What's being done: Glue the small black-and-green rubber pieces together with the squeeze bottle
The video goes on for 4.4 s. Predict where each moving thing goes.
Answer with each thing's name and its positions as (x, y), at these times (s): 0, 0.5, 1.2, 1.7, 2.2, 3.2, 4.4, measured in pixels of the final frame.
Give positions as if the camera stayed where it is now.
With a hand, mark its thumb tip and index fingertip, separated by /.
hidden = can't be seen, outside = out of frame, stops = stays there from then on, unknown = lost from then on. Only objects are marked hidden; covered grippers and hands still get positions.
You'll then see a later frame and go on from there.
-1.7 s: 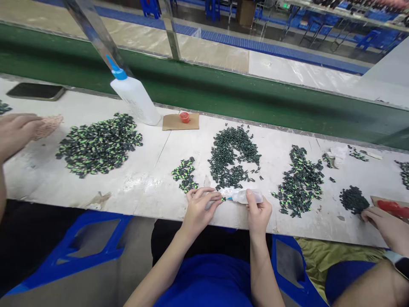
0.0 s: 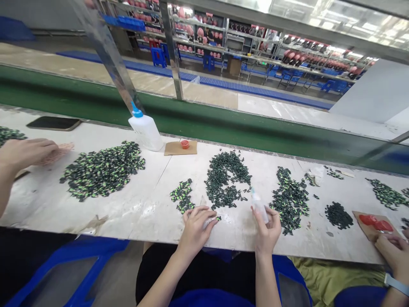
small squeeze bottle with blue tip: (259, 206) (264, 200) (262, 198) stops
small black-and-green rubber piece: (219, 218) (219, 219) (218, 219) (216, 215) (222, 210) (214, 206) (210, 209)
small black rubber piece: hidden hidden hidden (246, 206) (234, 212) (223, 202) hidden
left hand: (215, 219)/(216, 217) (216, 219)/(217, 220) (212, 220)/(216, 220) (211, 215)/(217, 213) (219, 210)/(223, 208) (210, 208)/(214, 206) (208, 208)/(211, 206)
right hand: (256, 210)/(263, 210) (256, 198)/(266, 196) (247, 205)/(239, 201) (245, 206)/(240, 204) (232, 211)/(234, 210) (223, 203)/(221, 199) (224, 201)/(218, 203)

